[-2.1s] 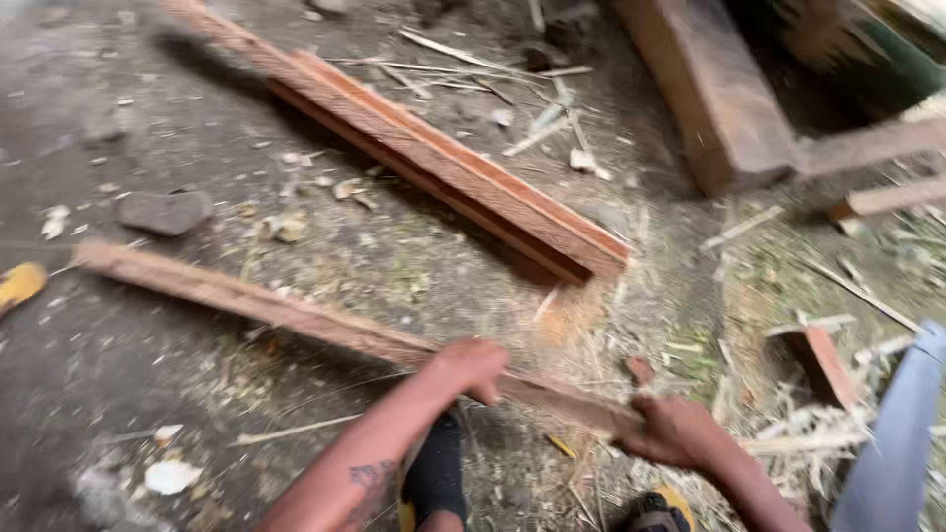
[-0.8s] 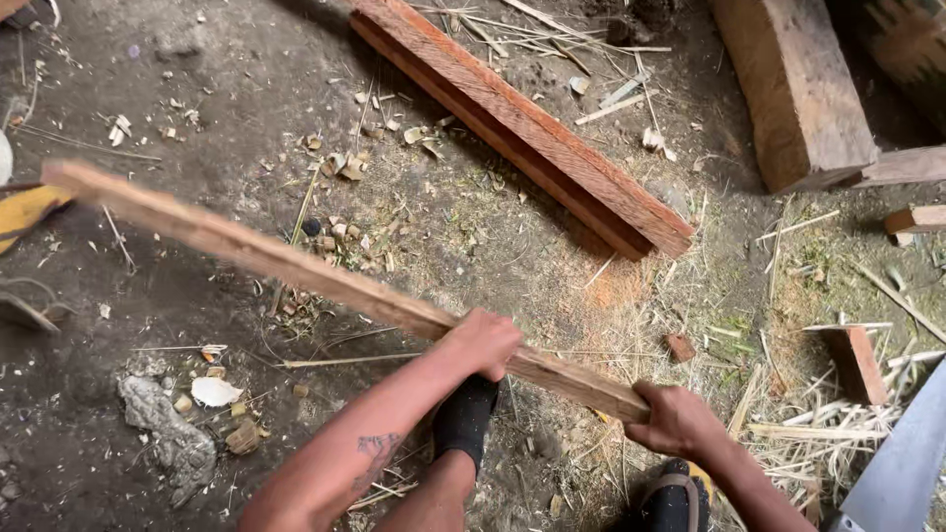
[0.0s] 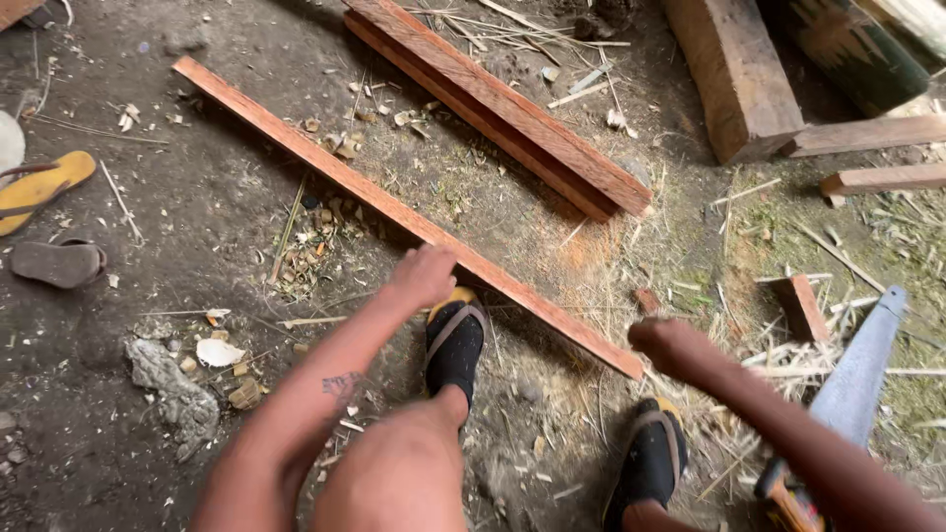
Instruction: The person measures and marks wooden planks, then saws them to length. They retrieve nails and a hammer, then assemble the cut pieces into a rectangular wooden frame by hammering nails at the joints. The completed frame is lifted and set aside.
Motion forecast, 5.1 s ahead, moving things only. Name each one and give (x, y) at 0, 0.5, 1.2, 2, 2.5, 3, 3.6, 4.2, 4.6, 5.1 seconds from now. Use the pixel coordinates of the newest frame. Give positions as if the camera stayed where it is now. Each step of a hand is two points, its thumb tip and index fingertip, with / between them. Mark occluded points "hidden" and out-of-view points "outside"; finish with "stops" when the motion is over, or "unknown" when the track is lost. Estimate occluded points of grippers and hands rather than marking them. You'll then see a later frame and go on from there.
long brown wooden plank: (406, 219) (406, 219) (381, 223) (310, 223) (327, 210) (327, 210) (327, 210) (327, 210) hidden hidden
long reddish wooden plank: (495, 89) (495, 89) (495, 89) (495, 89) (466, 39) (481, 77) (596, 41) (638, 26) outside outside
left hand: (448, 280)/(449, 264) (471, 316)/(468, 300) (442, 264)/(438, 274) (386, 269)/(344, 257) (577, 207)/(570, 194) (522, 162)/(505, 170) (598, 114)/(602, 129) (638, 167)/(634, 174) (686, 240)/(682, 234) outside
right hand: (626, 341)/(628, 342) (601, 341)/(609, 315) (555, 416)/(561, 404) (492, 384)/(508, 372) (597, 210)/(611, 173) (589, 274)/(591, 269) (659, 240)/(669, 229) (709, 197)/(718, 190) (750, 201)/(754, 188) outside

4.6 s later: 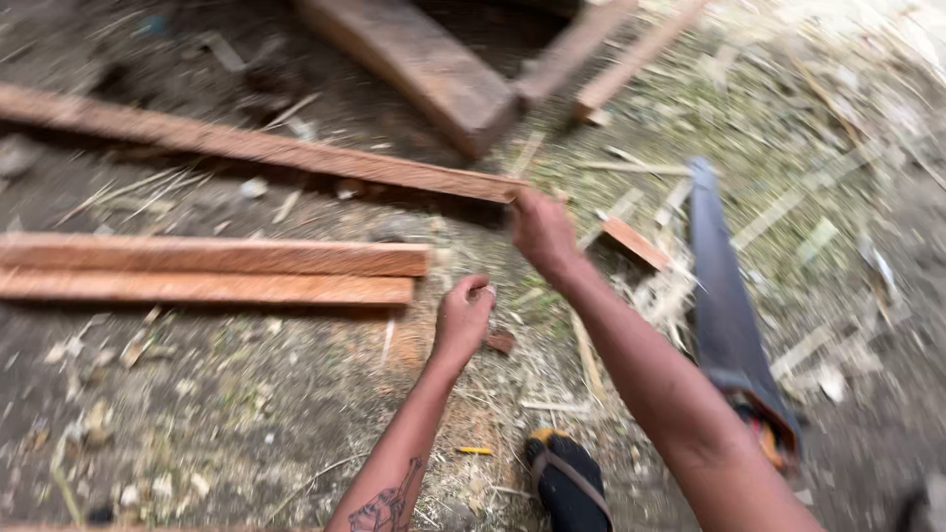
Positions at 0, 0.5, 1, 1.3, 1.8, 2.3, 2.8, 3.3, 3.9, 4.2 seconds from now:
long reddish wooden plank: (251, 145) (746, 361) hidden hidden hidden hidden hidden hidden hidden hidden
left hand: (490, 291)/(486, 278) outside outside outside outside outside outside outside outside outside
right hand: (518, 211)/(512, 194) outside outside outside outside outside outside outside outside outside

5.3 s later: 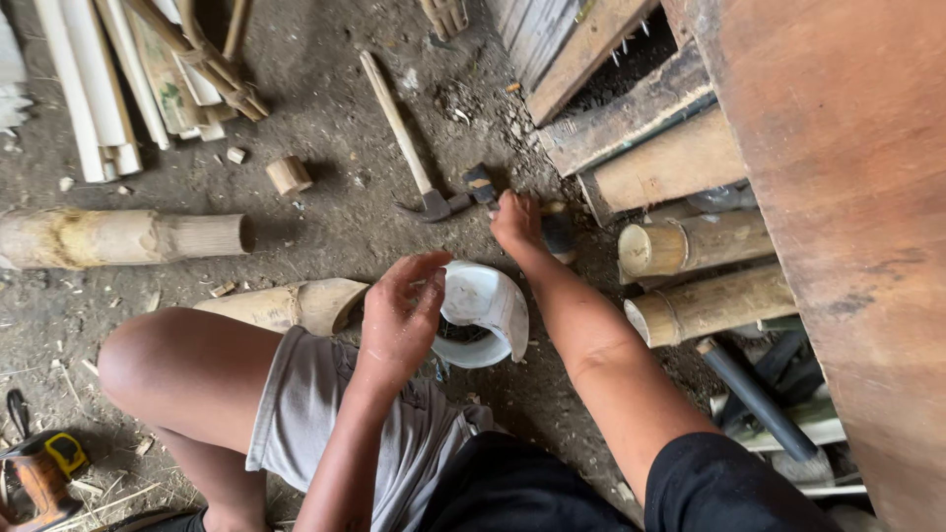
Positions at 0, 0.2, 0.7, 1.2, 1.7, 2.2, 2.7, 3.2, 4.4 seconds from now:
claw hammer with wooden handle: (405, 143) (405, 143) (405, 143) (405, 143) (405, 143) (405, 143) (405, 143) (405, 143) (399, 164)
large chisel with black-wrapped handle: (559, 232) (559, 232) (559, 232) (559, 232) (560, 245) (669, 259) (759, 264) (754, 274) hidden
small chisel with black-wrapped handle: (482, 189) (486, 191) (677, 256) (723, 266) (729, 282) (729, 282) (729, 282) (729, 282) hidden
left hand: (443, 272)/(450, 255) (457, 268)/(463, 252) (485, 277)/(494, 259) (476, 298)/(484, 278) (468, 306)/(477, 282) (609, 315)/(613, 268) (597, 336)/(599, 293) (571, 317)/(568, 270) (330, 289)/(300, 251)
right hand: (495, 211)/(503, 205) (495, 216)/(502, 212) (651, 274)/(654, 272) (718, 279)/(723, 274) (556, 272)/(579, 256) (638, 281)/(643, 280) (792, 281)/(784, 286) (634, 278)/(665, 263) (421, 212)/(431, 207)

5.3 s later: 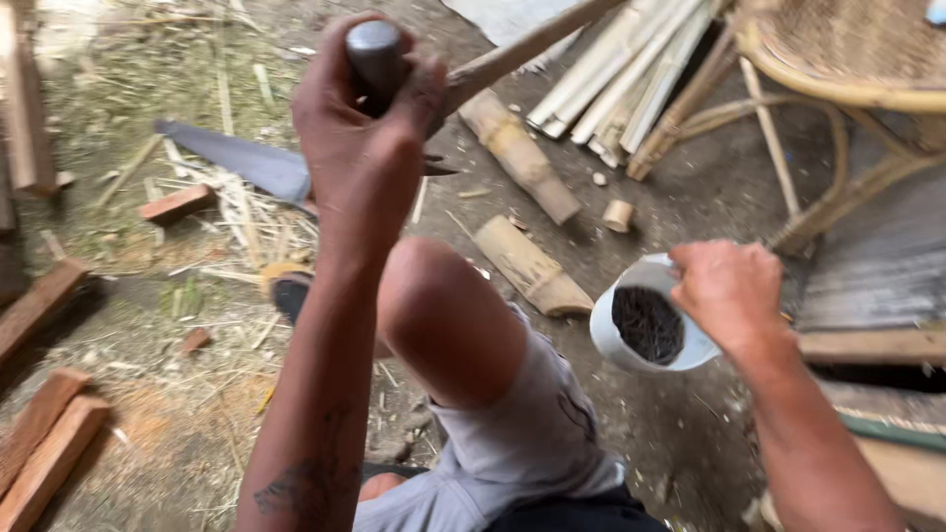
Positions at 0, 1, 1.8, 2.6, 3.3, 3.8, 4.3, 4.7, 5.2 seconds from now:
white plastic jug of nails: (650, 315) (180, 74) (193, 62) (193, 62) (177, 42) (126, 111) stops
claw hammer with wooden handle: (480, 74) (122, 275) (176, 199) (196, 220) (219, 254) (241, 290) (243, 291) (235, 308) (263, 294)
left hand: (434, 74)/(408, 61) (88, 329)/(78, 335) (73, 288)/(86, 296) (90, 284)/(101, 271) (170, 100)/(181, 87) (111, 155)/(121, 157) (200, 139)/(204, 141) (200, 134)/(203, 138) (99, 118)/(92, 112)
right hand: (681, 281)/(674, 271) (110, 20)/outside (130, 205)/(139, 202) (88, 207)/(108, 212) (120, 231)/(138, 234) (173, 253)/(177, 254) (167, 251)/(175, 257) (161, 275)/(175, 277) (177, 247)/(178, 243)

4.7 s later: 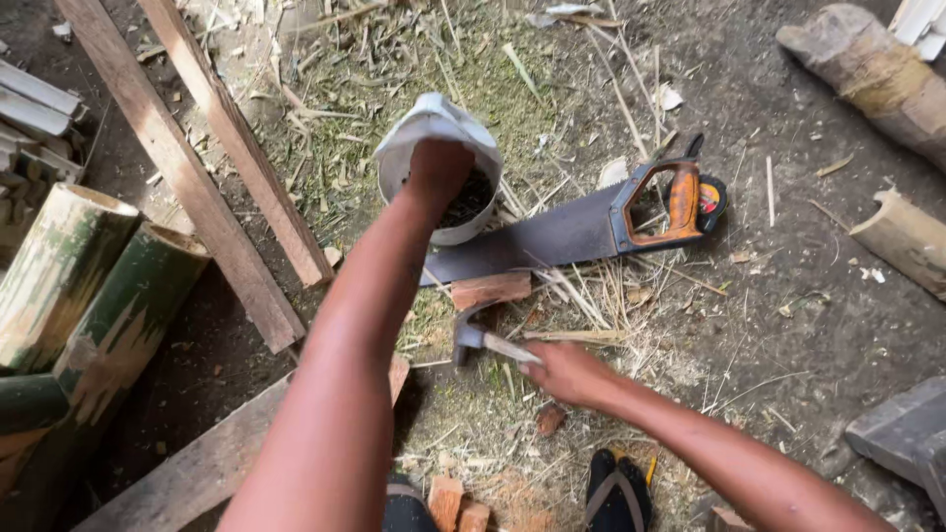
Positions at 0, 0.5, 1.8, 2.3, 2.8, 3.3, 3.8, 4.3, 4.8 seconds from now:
shorter reddish wooden plank: (445, 499) (445, 499) outside (313, 491) (487, 329) (534, 344) (579, 367) (593, 406) (597, 410)
claw hammer with wooden handle: (532, 358) (563, 339) hidden (591, 337) stops
left hand: (458, 161)/(456, 163) (456, 196)/(439, 189) outside (421, 438)/(414, 400) (536, 364)/(562, 334) (481, 315)/(474, 320) (547, 366)/(547, 371) (535, 402)/(530, 405) (532, 400)/(532, 401)
right hand: (531, 368)/(527, 360) (552, 335)/(540, 325) (455, 387)/(418, 378) (567, 356)/(545, 307) (660, 426)/(652, 381) (685, 415)/(685, 381) (717, 449)/(712, 409) (621, 451)/(626, 392) (568, 428)/(567, 377)

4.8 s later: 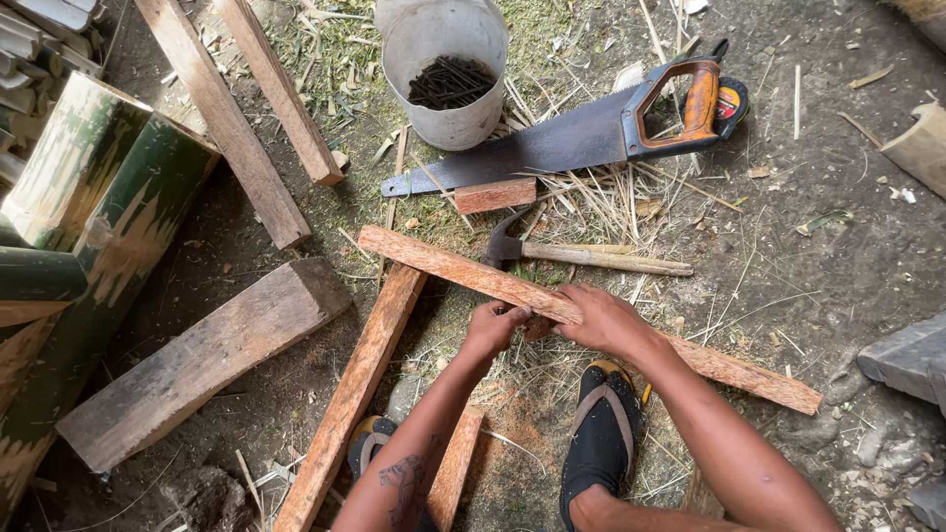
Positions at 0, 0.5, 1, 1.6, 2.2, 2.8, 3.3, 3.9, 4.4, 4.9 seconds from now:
long reddish wooden plank: (349, 402) (349, 402) (349, 402) (349, 402) (349, 402) (305, 432) (301, 429) (310, 431) (308, 435) (297, 448)
shorter reddish wooden plank: (588, 318) (564, 244) (673, 140) (595, 307) (616, 336) (611, 323) (617, 334) (610, 325) (613, 335) (610, 335)
claw hammer with wooden handle: (582, 256) (582, 256) (582, 256) (582, 256) (582, 256) (582, 256) (582, 256) (582, 256) (591, 263) (626, 242)
left hand: (524, 310)/(525, 313) (549, 276)/(543, 267) (597, 271)/(572, 213) (535, 305)/(543, 287) (456, 266)/(439, 230) (405, 281)/(381, 263) (402, 284)/(374, 269) (411, 287)/(378, 261) (413, 285)/(384, 249) (412, 281)/(381, 242)
right hand: (557, 332)/(560, 286) (576, 283)/(582, 228) (651, 121)/(656, 124) (607, 336)/(611, 295) (616, 359)/(616, 314) (612, 337)/(595, 297) (629, 338)/(603, 301) (596, 326)/(591, 287) (582, 269)/(587, 252) (536, 331)/(529, 301)

